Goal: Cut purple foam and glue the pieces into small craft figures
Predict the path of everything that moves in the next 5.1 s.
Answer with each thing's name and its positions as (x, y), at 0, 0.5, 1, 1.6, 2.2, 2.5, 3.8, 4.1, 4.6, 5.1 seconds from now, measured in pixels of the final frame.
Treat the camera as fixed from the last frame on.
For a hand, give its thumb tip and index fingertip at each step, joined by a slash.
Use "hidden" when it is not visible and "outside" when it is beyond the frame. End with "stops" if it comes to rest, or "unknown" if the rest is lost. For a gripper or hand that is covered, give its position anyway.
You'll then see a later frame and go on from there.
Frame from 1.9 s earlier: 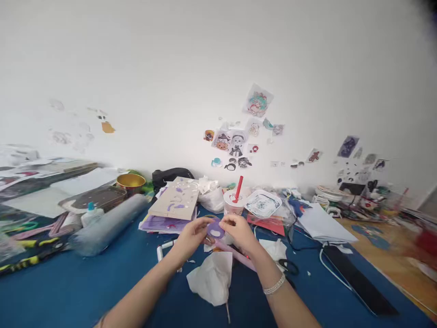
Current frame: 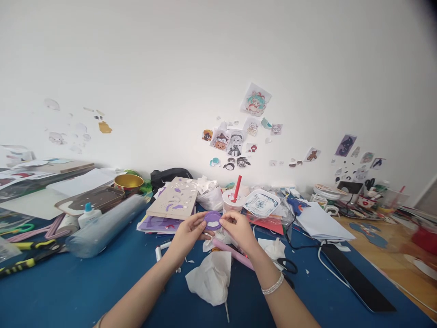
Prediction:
right hand: (221, 220)/(220, 221) (220, 220)/(219, 221) (220, 220)/(220, 220) (220, 219)/(219, 217) (222, 218)/(223, 211) (222, 217)/(222, 212) (219, 222)/(218, 219) stops

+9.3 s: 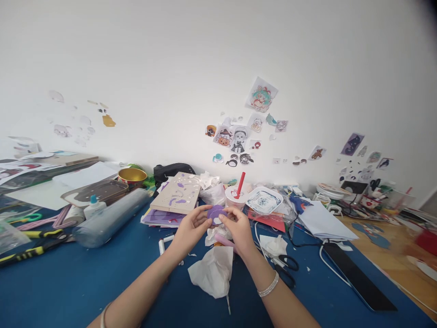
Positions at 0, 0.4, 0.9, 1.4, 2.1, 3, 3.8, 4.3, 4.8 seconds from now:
round purple foam cutout with white face: (216, 217) (216, 216) (215, 215) (214, 215) (213, 214) (211, 215) (209, 216) (200, 216) (187, 258)
purple foam crescent piece: (218, 210) (217, 210) (216, 209) (216, 209) (215, 210) (213, 211) (212, 212) (221, 207) (215, 220)
left hand: (215, 217)/(215, 207) (214, 218)/(213, 207) (211, 217)/(213, 209) (211, 217)/(213, 209) (215, 216)/(213, 213) (212, 214)/(213, 215) (214, 217)/(212, 218) (202, 218)/(201, 210) (201, 241)/(194, 242)
right hand: (221, 216)/(221, 213) (224, 212)/(223, 209) (222, 216)/(221, 210) (222, 217)/(218, 210) (219, 217)/(221, 205) (214, 219)/(214, 216) (215, 220)/(216, 217) (221, 212)/(223, 214) (219, 222)/(221, 222)

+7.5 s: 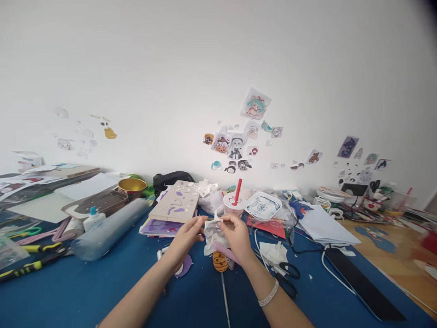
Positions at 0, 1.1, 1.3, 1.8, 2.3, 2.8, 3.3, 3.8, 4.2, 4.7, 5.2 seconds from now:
purple foam crescent piece: hidden hidden hidden (213, 233) (205, 226) (201, 228) (214, 223) (208, 217) (210, 218) (219, 232) (219, 233)
large crumpled white tissue: (214, 234) (209, 234) (212, 233) (214, 247) (212, 240) (208, 265) stops
pink mini hair straightener: (231, 254) (231, 254) (231, 254) (231, 254) (231, 254) (231, 254) (231, 254) (233, 248) (232, 233) stops
left hand: (208, 220)/(211, 220) (208, 221)/(214, 225) (212, 224)/(215, 224) (214, 235)/(213, 229) (202, 226)/(205, 224) (200, 219)/(201, 228) (212, 223)/(208, 237) (205, 217)/(206, 231) (205, 220)/(205, 236) (217, 230)/(217, 238) (218, 231)/(214, 240)
right hand: (219, 223)/(217, 221) (213, 229)/(210, 227) (220, 222)/(218, 224) (216, 223)/(213, 221) (216, 229)/(212, 223) (207, 234)/(205, 242) (222, 221)/(222, 233) (240, 258)/(242, 254) (231, 239)/(232, 240) (228, 233)/(233, 240) (231, 232)/(229, 240)

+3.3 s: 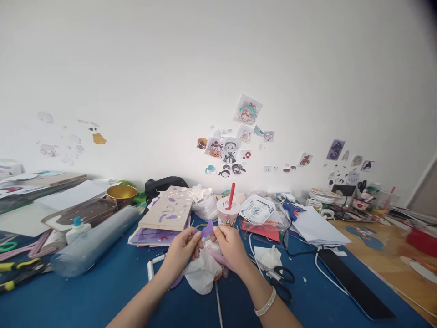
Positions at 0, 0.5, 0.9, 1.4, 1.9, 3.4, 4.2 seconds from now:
purple foam crescent piece: (208, 230) (201, 223) (203, 225) (212, 239) (212, 240) (211, 239) (212, 234)
pink mini hair straightener: (223, 260) (227, 255) (226, 239) (224, 237) (225, 239) (221, 241) (227, 245)
left hand: (205, 230)/(201, 245) (197, 224)/(199, 239) (198, 227)/(198, 243) (210, 237)/(210, 245) (211, 237)/(208, 248) (209, 239)/(206, 257) (206, 237)/(203, 252)
right hand: (215, 227)/(216, 240) (235, 265)/(237, 260) (225, 246)/(226, 246) (222, 240)/(227, 247) (224, 239)/(223, 247) (219, 245)/(222, 251) (224, 241)/(221, 251)

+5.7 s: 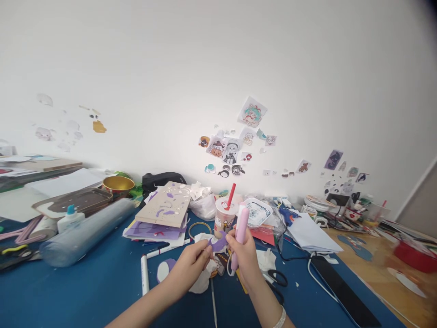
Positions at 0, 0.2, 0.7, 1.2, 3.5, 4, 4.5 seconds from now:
purple foam crescent piece: (219, 242) (219, 244) (215, 260) (206, 231) (203, 233) (206, 238) (205, 237)
pink mini hair straightener: (239, 235) (237, 235) (237, 241) (228, 238) (217, 242) stops
left hand: (214, 245)/(207, 261) (216, 246)/(209, 262) (220, 252)/(225, 268) (210, 235)/(208, 236) (206, 232)/(202, 240) (207, 234)/(203, 240) (209, 239)/(207, 247)
right hand: (226, 234)/(232, 228) (225, 234)/(231, 227) (219, 248)/(226, 235) (228, 242)/(219, 235) (213, 243)/(212, 255) (214, 246)/(211, 251) (213, 245)/(209, 251)

